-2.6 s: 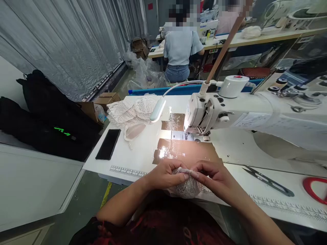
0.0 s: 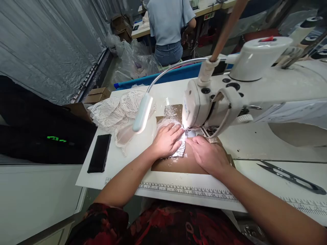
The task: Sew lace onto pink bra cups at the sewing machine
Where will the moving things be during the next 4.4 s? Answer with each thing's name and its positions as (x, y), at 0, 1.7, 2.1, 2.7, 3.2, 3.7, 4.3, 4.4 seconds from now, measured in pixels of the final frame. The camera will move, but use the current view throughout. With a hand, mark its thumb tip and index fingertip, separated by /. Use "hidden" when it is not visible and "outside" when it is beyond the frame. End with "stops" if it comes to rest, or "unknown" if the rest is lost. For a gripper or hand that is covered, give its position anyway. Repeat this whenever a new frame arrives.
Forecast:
pink bra cup with white lace: (172, 138) (124, 141) stops
pink bra cup with white lace: (126, 135) (239, 174) (194, 169) (190, 185) (181, 176) (186, 188) stops
left hand: (182, 142)/(185, 131) (166, 187)/(164, 155) (167, 190)/(175, 179) (168, 199)/(171, 180) (152, 172)/(163, 171) (187, 210)/(187, 191) (191, 196)/(188, 192) (191, 197)/(189, 192)
right hand: (196, 146)/(187, 140) (214, 200)/(209, 191) (209, 184)/(214, 185) (197, 186)/(205, 182) (197, 185)/(202, 188) (189, 189)/(191, 195) (191, 185)/(190, 183) (192, 185)/(191, 185)

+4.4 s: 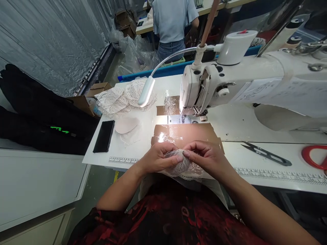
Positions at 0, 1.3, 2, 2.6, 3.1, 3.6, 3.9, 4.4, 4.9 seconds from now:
pink bra cup with white lace: (181, 165) (171, 127) (171, 122) (169, 122) (175, 151) (175, 149) (173, 147) (178, 146) (175, 140)
left hand: (182, 159)/(181, 159) (185, 132)/(182, 136) (181, 126)/(184, 123) (176, 125)/(180, 119) (175, 132)/(180, 124) (175, 132)/(164, 128) (168, 125)/(168, 124) (181, 137)/(183, 128) (175, 131)/(182, 123)
right hand: (183, 152)/(184, 154) (191, 135)/(186, 135) (193, 131)/(184, 126) (193, 131)/(183, 128) (190, 139)/(182, 138) (191, 139)/(183, 139) (191, 138)/(185, 140) (194, 134)/(186, 132) (193, 133)/(186, 130)

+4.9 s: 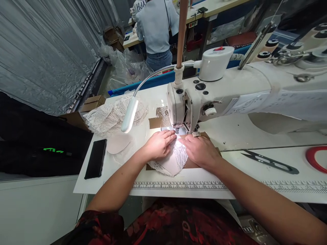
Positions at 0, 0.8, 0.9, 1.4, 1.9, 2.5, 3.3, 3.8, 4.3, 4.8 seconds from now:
pink bra cup with white lace: (171, 154) (166, 151) (166, 151) (165, 151) (164, 151) (162, 150) (163, 151) (164, 150) (163, 138) (159, 134)
left hand: (170, 145)/(177, 136) (172, 149)/(170, 152) (170, 148)/(170, 150) (174, 156)/(180, 153) (174, 157)/(181, 152) (174, 154)/(180, 147) (172, 153)/(178, 145) (171, 149)/(178, 142) (169, 139)/(176, 133) (170, 138)/(176, 133)
right hand: (189, 145)/(181, 142) (187, 150)/(179, 148) (188, 151)/(181, 151) (191, 156)/(186, 157) (192, 155)/(187, 157) (192, 154)/(184, 153) (191, 154)/(184, 154) (190, 154)/(183, 152) (189, 146)/(181, 141) (188, 143)/(178, 137)

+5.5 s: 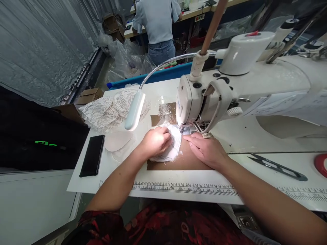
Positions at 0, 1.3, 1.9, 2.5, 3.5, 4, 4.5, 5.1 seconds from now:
pink bra cup with white lace: (167, 142) (168, 137) (165, 133) stops
left hand: (173, 139)/(170, 138) (176, 143)/(181, 137) (176, 139)/(180, 133) (177, 148)/(180, 140) (178, 146)/(181, 141) (176, 148)/(181, 145) (172, 147)/(182, 145) (179, 146)/(183, 141)
right hand: (193, 142)/(183, 137) (190, 143)/(183, 139) (190, 142)/(181, 137) (190, 143)/(181, 139) (191, 141)/(183, 137) (190, 147)/(181, 144) stops

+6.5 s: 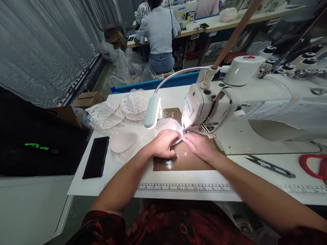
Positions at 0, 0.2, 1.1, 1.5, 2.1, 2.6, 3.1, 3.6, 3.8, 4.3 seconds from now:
pink bra cup with white lace: (124, 142) (124, 142) (124, 142) (124, 142) (124, 142) (124, 142) (124, 142) (126, 140) (131, 145) (184, 160)
pink bra cup with white lace: (170, 129) (169, 128) (170, 128) (170, 129) (170, 129) (168, 127) (162, 123) (159, 124) stops
left hand: (175, 149)/(180, 141) (175, 140)/(179, 139) (181, 136)/(181, 139) (183, 148)/(183, 141) (183, 147)/(185, 142) (182, 142)/(182, 135) (174, 134)/(174, 128) (123, 135)/(121, 133) (123, 145)/(120, 148) (180, 155)/(183, 145)
right hand: (185, 138)/(185, 141) (186, 137)/(186, 141) (185, 138)/(184, 138) (190, 146)/(185, 145) (194, 146)/(185, 143) (194, 143)/(184, 139) (192, 143)/(185, 139) (192, 143)/(184, 139) (192, 143)/(184, 139) (195, 141)/(192, 145)

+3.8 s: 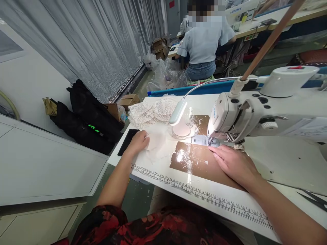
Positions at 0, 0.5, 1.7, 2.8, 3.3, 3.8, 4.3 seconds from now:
pink bra cup with white lace: (155, 140) (203, 167) (201, 165) (197, 156) (195, 155) (195, 155) (204, 165)
left hand: (149, 138)/(146, 140) (198, 160)/(205, 151) (206, 158)/(210, 147) (207, 157)/(211, 151) (206, 158)/(210, 152) (206, 157)/(209, 149) unknown
right hand: (217, 153)/(209, 148) (219, 151)/(216, 155) (216, 155)/(213, 153) (220, 150)/(214, 149) (221, 155)/(210, 153) (218, 153)/(213, 156) (213, 153)/(212, 159)

